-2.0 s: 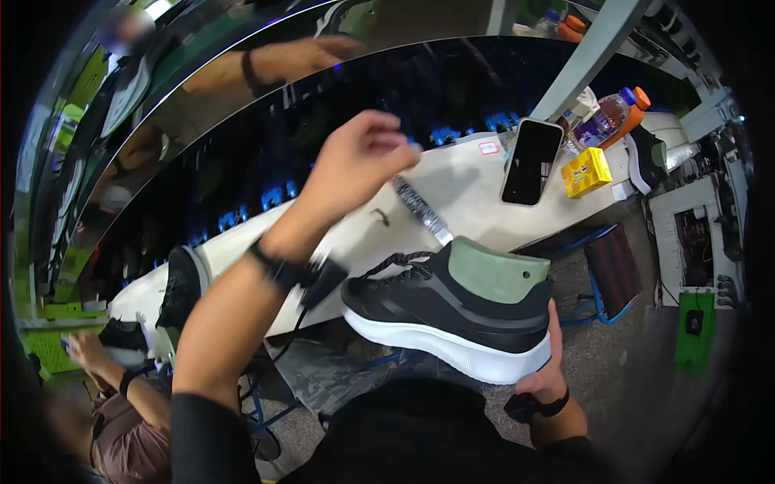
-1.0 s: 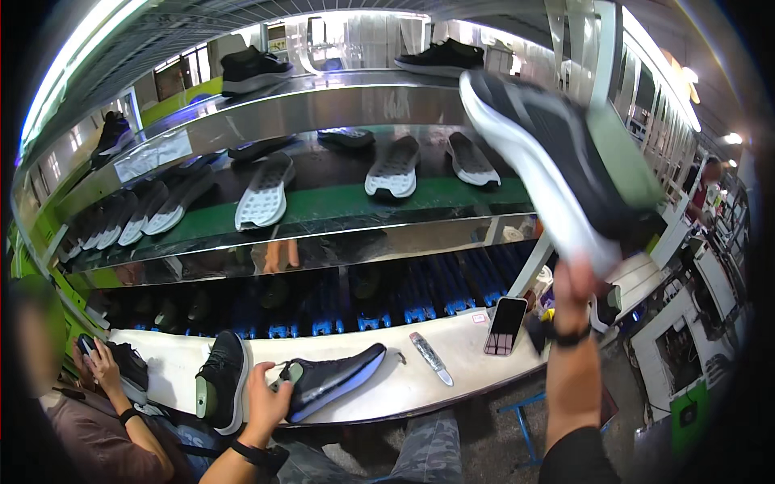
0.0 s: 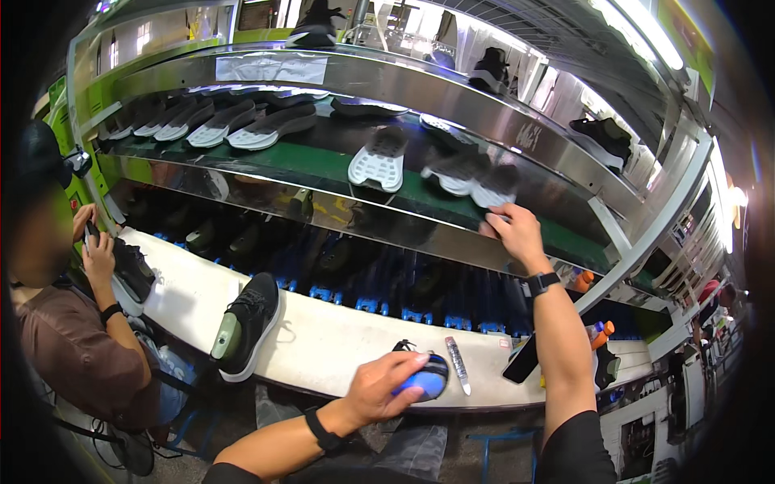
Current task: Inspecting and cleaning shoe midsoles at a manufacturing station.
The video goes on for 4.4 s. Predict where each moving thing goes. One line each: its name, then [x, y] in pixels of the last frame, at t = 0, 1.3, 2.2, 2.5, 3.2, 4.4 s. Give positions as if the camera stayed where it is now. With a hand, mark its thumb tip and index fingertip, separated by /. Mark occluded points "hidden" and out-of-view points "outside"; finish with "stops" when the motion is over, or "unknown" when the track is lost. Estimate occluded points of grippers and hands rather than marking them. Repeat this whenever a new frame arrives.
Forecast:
black shoe upper on green last: [415, 371] [407, 401] [386, 397] [365, 404] [334, 403] [433, 406]
white shoe sole with black tread: [496, 184] [413, 457] [359, 448] [331, 451] [332, 437] [436, 457]
left hand: [423, 388]/[426, 357] [412, 460]/[386, 438] [373, 412]/[371, 410] [354, 470]/[349, 401] [312, 437]/[282, 398] [425, 455]/[420, 432]
right hand: [490, 218]/[492, 212] [418, 465]/[444, 438] [367, 450]/[396, 429] [358, 449]/[379, 428] [357, 434]/[373, 416] [446, 482]/[474, 414]

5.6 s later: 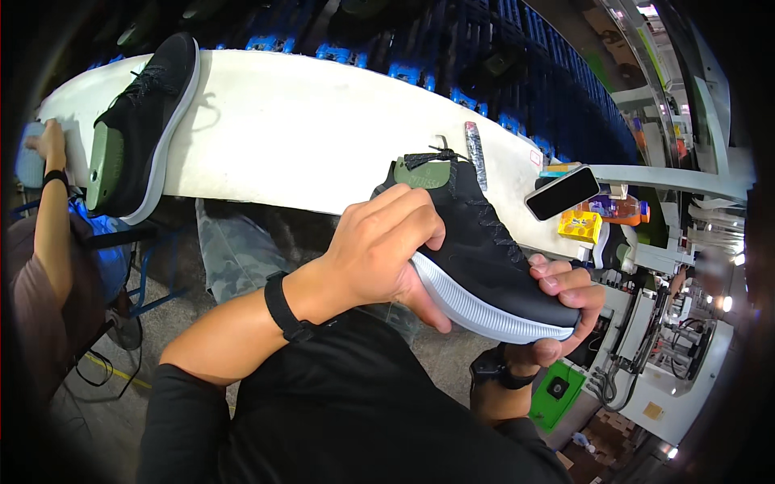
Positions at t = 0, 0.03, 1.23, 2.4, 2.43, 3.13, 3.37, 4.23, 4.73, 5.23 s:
black shoe upper on green last: [475, 248] [474, 249] [408, 79] [485, 225] [490, 230] [279, 216] [270, 227] [496, 279] [467, 256] [583, 229]
white shoe sole with black tread: [466, 307] [466, 307] [466, 94] [532, 321] [516, 337] [285, 289] [275, 299] [507, 369] [446, 298] [543, 244]
left hand: [443, 315]/[420, 243] [441, 313]/[419, 243] [394, 102]/outside [480, 348]/[561, 238] [472, 378]/[555, 259] [255, 288]/[205, 154] [247, 276]/[177, 197] [485, 425]/[583, 168] [518, 97]/[501, 73] [249, 122]/[252, 128]
right hand: [529, 355]/[567, 293] [529, 354]/[567, 292] [504, 41]/outside [475, 352]/[560, 311] [448, 372]/[548, 337] [289, 292]/[323, 281] [288, 244]/[333, 253] [494, 360]/[510, 225] [527, 343]/[513, 290] [581, 353]/[599, 301]

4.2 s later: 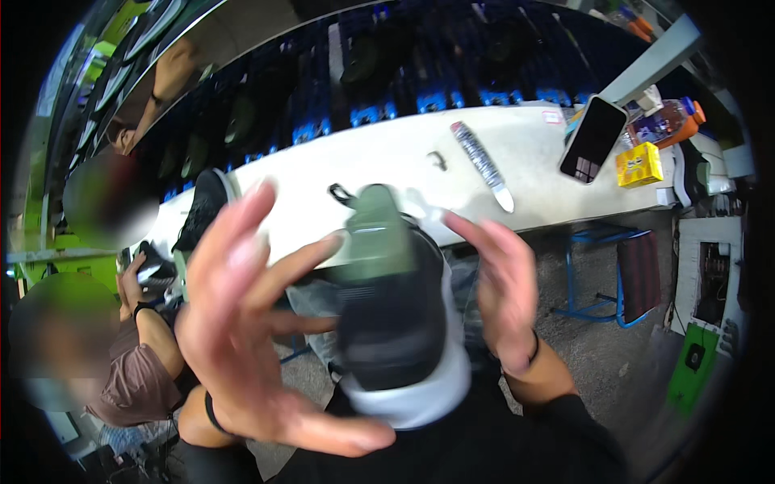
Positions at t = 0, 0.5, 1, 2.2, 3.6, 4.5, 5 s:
black shoe upper on green last: [390, 296] [512, 255] [623, 172] hidden hidden hidden hidden
white shoe sole with black tread: [424, 387] [496, 306] [580, 213] hidden hidden hidden hidden
black shoe upper on green last: hidden hidden [332, 207] [320, 265] [311, 284] [320, 272] [322, 264]
white shoe sole with black tread: hidden hidden outside [478, 299] [331, 350] [342, 315] [343, 303]
left hand: [391, 439]/[249, 218] [515, 61]/[488, 48] [268, 218]/[274, 219] [312, 322]/[300, 301] [311, 387]/[279, 306] [308, 337]/[270, 279] [321, 315]/[269, 276]
right hand: [487, 374]/[486, 218] [588, 340]/[585, 275] [667, 337]/[677, 258] [536, 370]/[535, 273] [334, 357]/[352, 325] [360, 311]/[371, 290] [353, 307]/[362, 287]

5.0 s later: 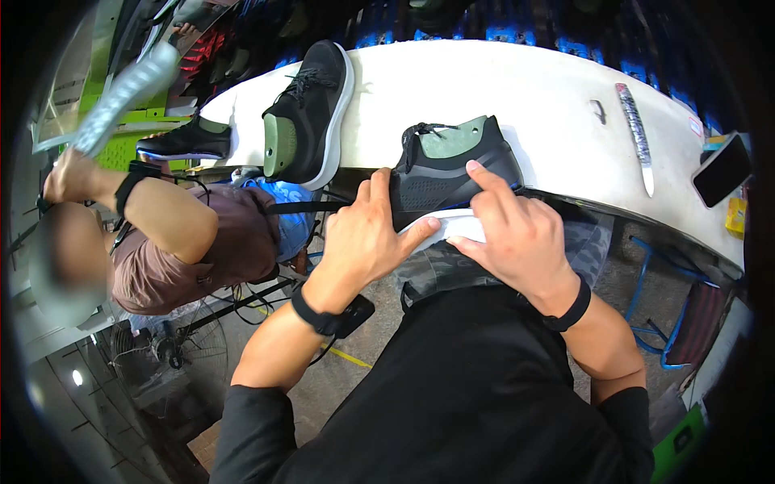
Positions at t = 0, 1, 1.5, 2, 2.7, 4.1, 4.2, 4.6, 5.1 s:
black shoe upper on green last: [451, 175] [581, 223] [594, 228] [437, 116] [515, 36] [598, 65] [608, 68] [613, 73] [620, 178]
white shoe sole with black tread: [448, 226] [566, 331] [572, 305] [528, 173] [574, 52] [681, 71] [687, 68] [697, 79] [650, 274]
left hand: [430, 233]/[380, 172] [575, 355]/[562, 297] [547, 265]/[575, 178] [430, 201]/[383, 60] [515, 77]/outside [616, 110]/[616, 6] [614, 115]/outside [635, 97]/outside [604, 326]/[677, 164]
right hand: [468, 234]/[492, 216] [550, 414]/[657, 293] [583, 369]/[674, 275] [630, 134]/[588, 108] outside unknown

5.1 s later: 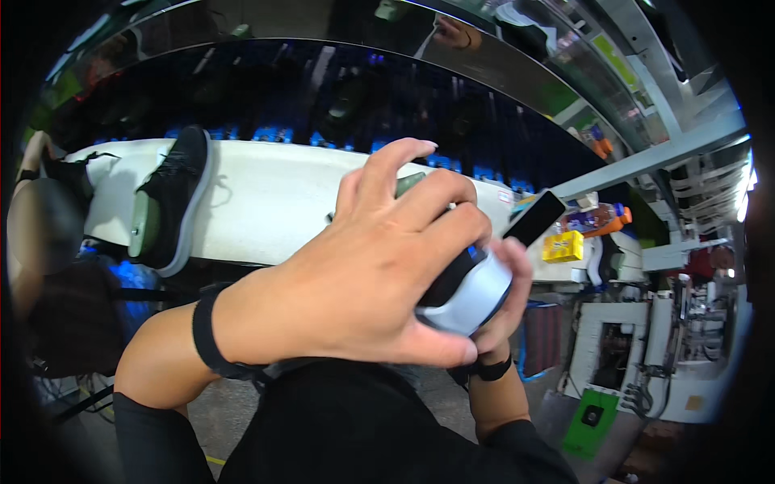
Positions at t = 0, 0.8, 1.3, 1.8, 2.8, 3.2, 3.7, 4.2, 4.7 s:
black shoe upper on green last: [436, 248] [296, 246] [300, 245] [304, 259] [509, 294] [498, 287] [509, 283] [673, 247] hidden
white shoe sole with black tread: [470, 300] [306, 290] [312, 288] [320, 301] [494, 327] [479, 311] [492, 302] [645, 227] outside
black shoe upper on green last: hidden hidden hidden hidden hidden hidden hidden [326, 217] [332, 191]
left hand: [447, 339]/[474, 232] [279, 310]/[230, 210] [286, 302]/[218, 193] [293, 322]/[215, 207] [476, 274]/[460, 253] [471, 166]/[454, 159] [483, 140]/[473, 121] [267, 207]/[270, 203] [393, 198]/[409, 169]
right hand: [460, 304]/[489, 241] [314, 297]/[348, 274] [318, 300]/[352, 285] [324, 308]/[353, 220] [531, 371]/[565, 316] [529, 366]/[548, 327] [530, 367]/[529, 335] [630, 360]/[652, 310] [571, 78]/[581, 72]

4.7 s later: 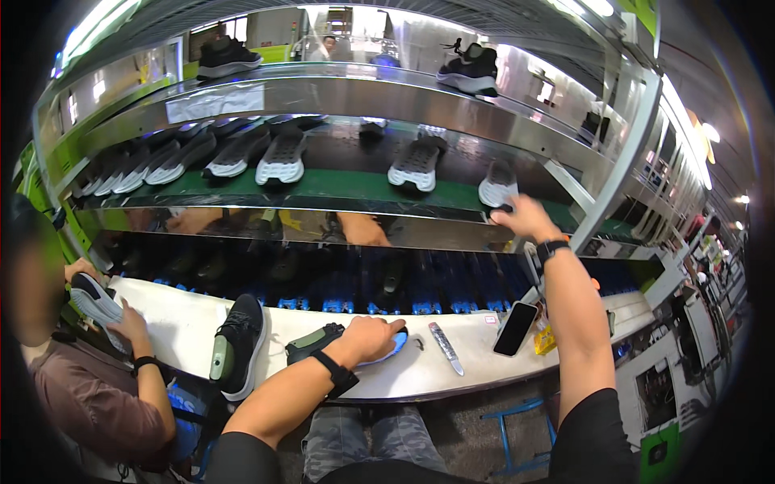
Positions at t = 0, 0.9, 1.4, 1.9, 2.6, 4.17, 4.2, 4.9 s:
black shoe upper on green last: [345, 345] [398, 361] [410, 377] [395, 379] [342, 385] [422, 386] [421, 388] [428, 390]
white shoe sole with black tread: [498, 188] [532, 338] [429, 421] [403, 422] [338, 423] [441, 435] [446, 437] [440, 425]
left hand: [390, 344]/[398, 321] [388, 386]/[381, 365] [418, 433]/[391, 413] [394, 430]/[367, 408] [331, 426]/[324, 380] [433, 440]/[428, 417] [438, 444]/[436, 422] [434, 442]/[403, 405]
right hand: [497, 209]/[505, 197] [610, 348]/[585, 314] [428, 435]/[450, 403] [410, 426]/[439, 414] [372, 427]/[386, 406] [439, 459]/[463, 389] [437, 462]/[462, 392] [467, 442]/[486, 391]

